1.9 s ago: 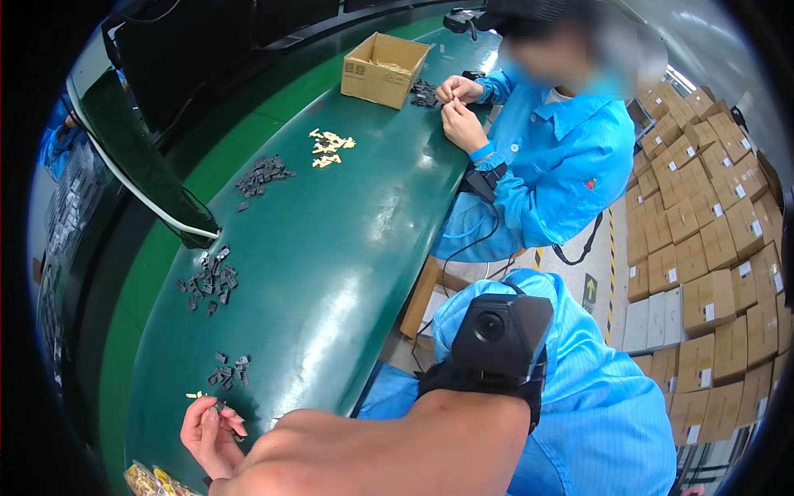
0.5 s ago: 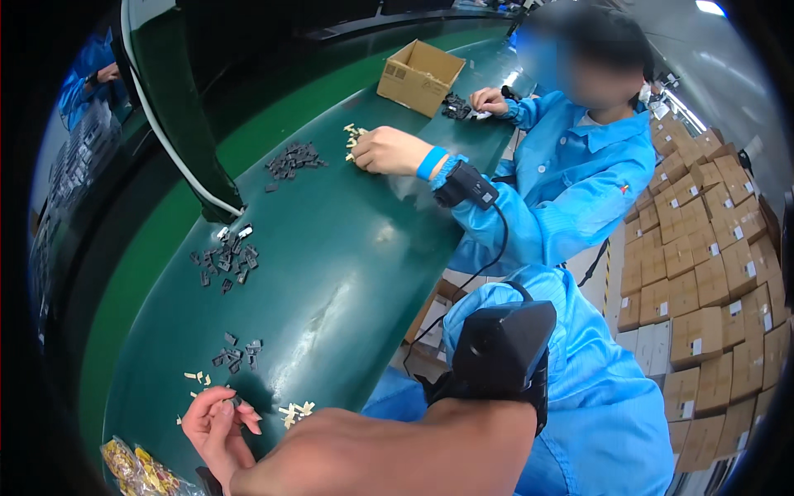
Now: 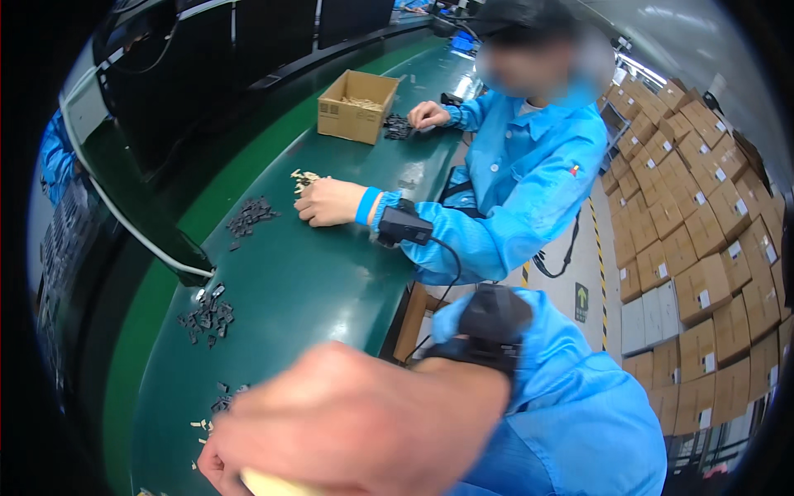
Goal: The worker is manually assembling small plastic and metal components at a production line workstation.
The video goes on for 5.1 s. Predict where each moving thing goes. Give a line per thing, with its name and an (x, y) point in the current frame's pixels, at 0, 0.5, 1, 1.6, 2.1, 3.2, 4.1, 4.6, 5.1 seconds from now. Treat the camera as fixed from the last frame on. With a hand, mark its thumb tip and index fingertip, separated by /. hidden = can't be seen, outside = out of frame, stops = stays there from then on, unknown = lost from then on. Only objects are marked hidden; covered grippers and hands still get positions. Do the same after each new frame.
black and orange adhesive flex strip: hidden (186, 357) (230, 411) (227, 413) (226, 414) (225, 413) (227, 413) (227, 417) (232, 423)
right hand: (312, 475)/(287, 460) (196, 360)/(195, 363) (240, 412)/(233, 410) (236, 415)/(233, 410) (236, 418)/(231, 412) (235, 417)/(231, 411) (237, 418)/(231, 410) (237, 422)/(234, 415) (244, 426)/(237, 424)

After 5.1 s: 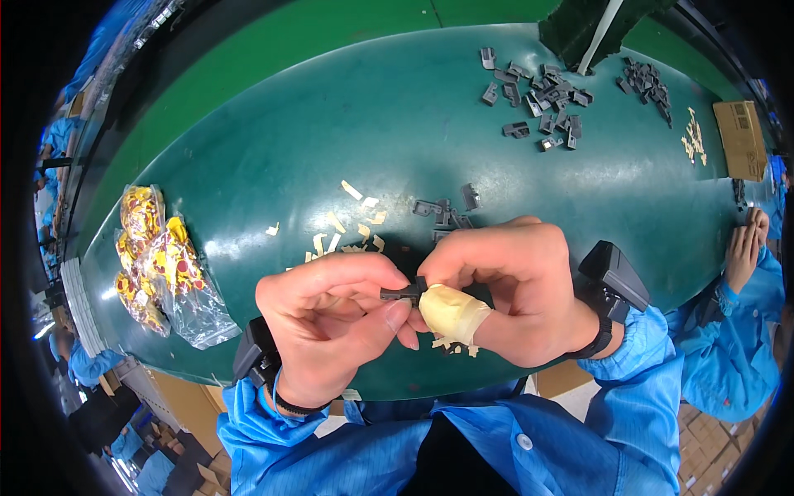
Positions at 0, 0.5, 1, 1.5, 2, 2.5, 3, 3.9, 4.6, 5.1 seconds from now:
small dark gray plastic housing: (399, 293) (393, 277) (393, 266) (408, 284) (415, 275) (416, 275) (423, 281) stops
black and orange adhesive flex strip: (421, 284) (418, 265) (386, 255) (390, 258) (394, 262) (398, 265) (403, 276) (416, 288) stops
cream backing paper strip: hidden (420, 263) (386, 252) hidden hidden hidden (403, 273) hidden hidden hidden
left hand: (399, 304)/(402, 272) (392, 286)/(394, 256) (404, 292)/(405, 277) (383, 297)/(398, 281) (393, 298)/(404, 278) (391, 296)/(388, 275) (423, 298)/(413, 273) (396, 282)/(419, 273) stops
right hand: (436, 306)/(430, 295) (448, 274)/(444, 272) (427, 304)/(412, 259) (421, 306)/(424, 277) (429, 293)/(430, 274) (447, 274)/(429, 255) (442, 290)/(429, 274) (446, 285)/(430, 272) (451, 279)/(431, 262) (449, 275)/(429, 259)

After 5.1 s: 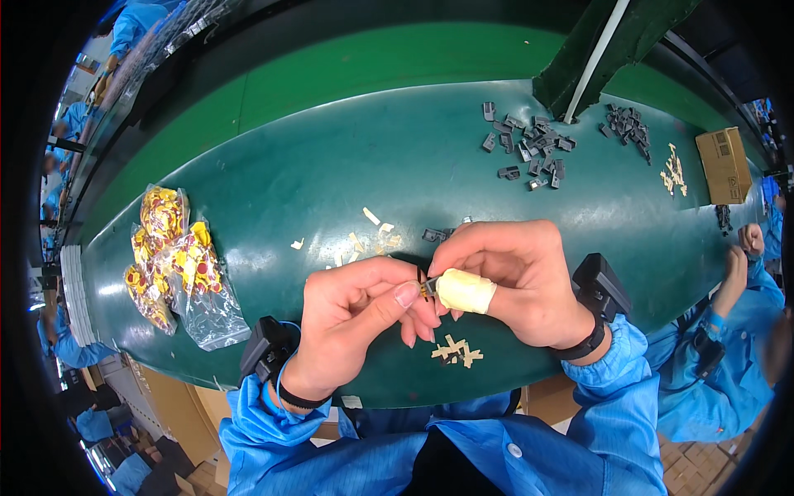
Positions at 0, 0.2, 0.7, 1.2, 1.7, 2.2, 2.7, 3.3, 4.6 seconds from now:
small dark gray plastic housing: (432, 286) (432, 286) (438, 278) (452, 253) (432, 291) (426, 299) (420, 284) (421, 311) (424, 308)
black and orange adhesive flex strip: (424, 291) (424, 290) (427, 284) (438, 256) (416, 291) (413, 293) (411, 270) hidden hidden
cream backing paper strip: hidden (420, 280) (421, 284) (363, 257) hidden hidden hidden hidden hidden
left hand: (409, 289)/(430, 285) (408, 286)/(425, 287) (406, 287)/(434, 287) (347, 271)/(347, 273) (389, 303)/(399, 295) (397, 305)/(410, 319) (401, 320)/(412, 313) (413, 323)/(399, 309) (401, 314)/(424, 292)
right hand: (450, 285)/(435, 272) (450, 285)/(435, 271) (453, 282)/(438, 266) (469, 262)/(454, 246) (453, 289)/(442, 274) (445, 298)/(437, 284) (442, 287)/(439, 271) (443, 319)/(443, 299) (445, 304)/(431, 279)

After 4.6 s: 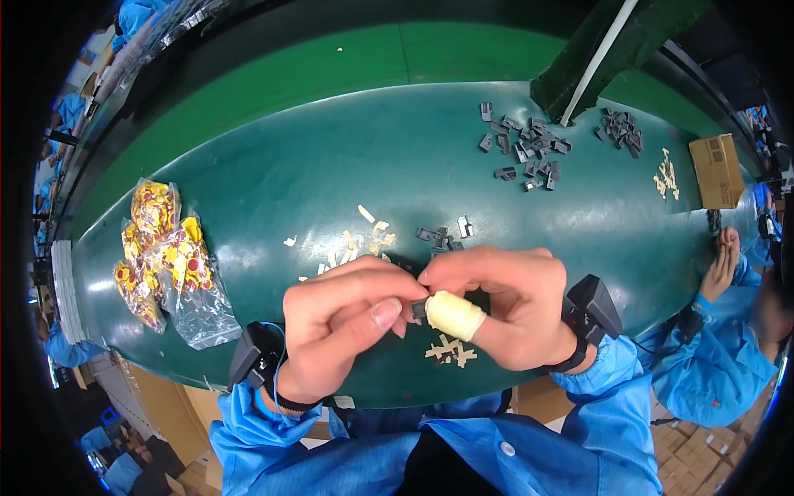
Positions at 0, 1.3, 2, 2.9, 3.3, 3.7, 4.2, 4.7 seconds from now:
small dark gray plastic housing: (421, 308) (421, 290) (545, 151) hidden hidden hidden hidden hidden
left hand: (398, 312)/(420, 291) (404, 289)/(411, 277) (402, 295)/(403, 277) (413, 352)/(431, 341) (403, 300)/(404, 292) (409, 296)/(408, 285) (413, 290)/(418, 275) (406, 292)/(416, 281)
right hand: (441, 303)/(428, 278) (452, 290)/(430, 262) (556, 175)/(561, 156) (477, 236)/(472, 226) (454, 288)/(443, 274) (439, 295)/(433, 285) (459, 299)/(436, 283) (456, 303)/(436, 285)

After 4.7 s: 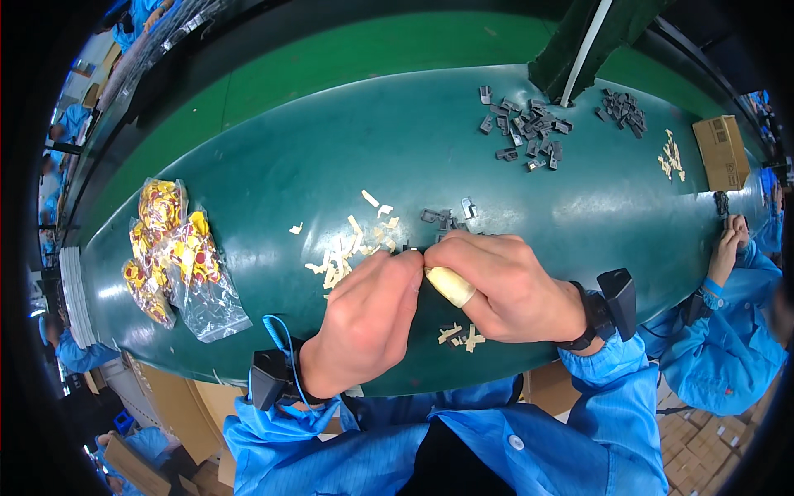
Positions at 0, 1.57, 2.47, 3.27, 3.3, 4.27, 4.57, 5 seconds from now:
small dark gray plastic housing: (429, 216) (429, 216) (429, 216) (406, 252) (407, 252) (419, 249) stops
black and orange adhesive flex strip: hidden (415, 267) (486, 173) (482, 199) (478, 208) (448, 244) stops
left hand: (410, 274)/(420, 263) (405, 285)/(411, 285) (410, 245)/(417, 217) (406, 262)/(420, 237) (407, 265)/(420, 238) (415, 262)/(422, 233) (418, 266)/(425, 234) (419, 270)/(426, 235)
right hand: (461, 285)/(440, 266) (458, 270)/(444, 246) (491, 195)/(489, 191) (486, 224)/(478, 215) (484, 233)/(476, 224) (462, 260)/(455, 260) stops

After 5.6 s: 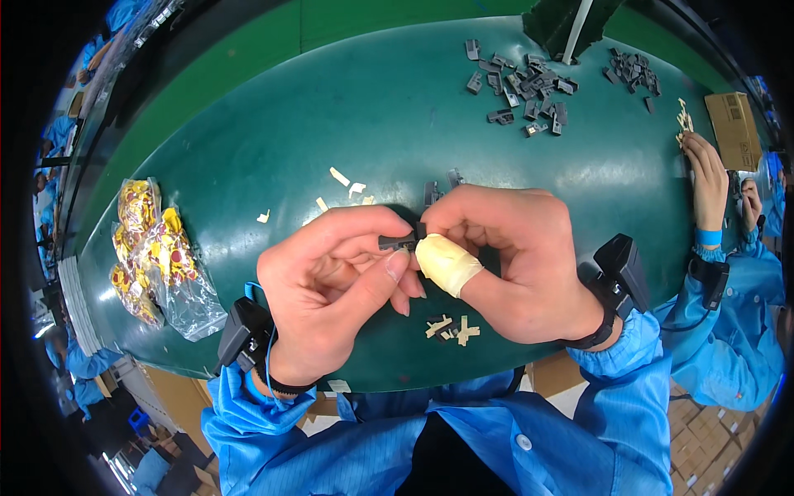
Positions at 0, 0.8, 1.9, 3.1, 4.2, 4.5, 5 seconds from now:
small dark gray plastic housing: (397, 242) (394, 255) (409, 238) (409, 250) (427, 224) (420, 277) (418, 273)
black and orange adhesive flex strip: (421, 231) hidden (400, 225) (400, 238) (412, 211) (401, 270) (402, 264)
cream backing paper strip: hidden hidden (398, 225) (400, 235) (327, 212) hidden hidden
left hand: (398, 257)/(403, 222) (390, 259)/(381, 241) (382, 252)/(386, 239) (384, 251)/(390, 233) (311, 232)/(306, 227) (389, 289)/(393, 286) (386, 294)/(403, 305)
right hand: (439, 251)/(431, 252) (426, 277)/(410, 245) (441, 251)/(420, 232) (454, 267)/(420, 251) (450, 250)/(428, 214) (445, 285)/(428, 258) (441, 276)/(428, 257)

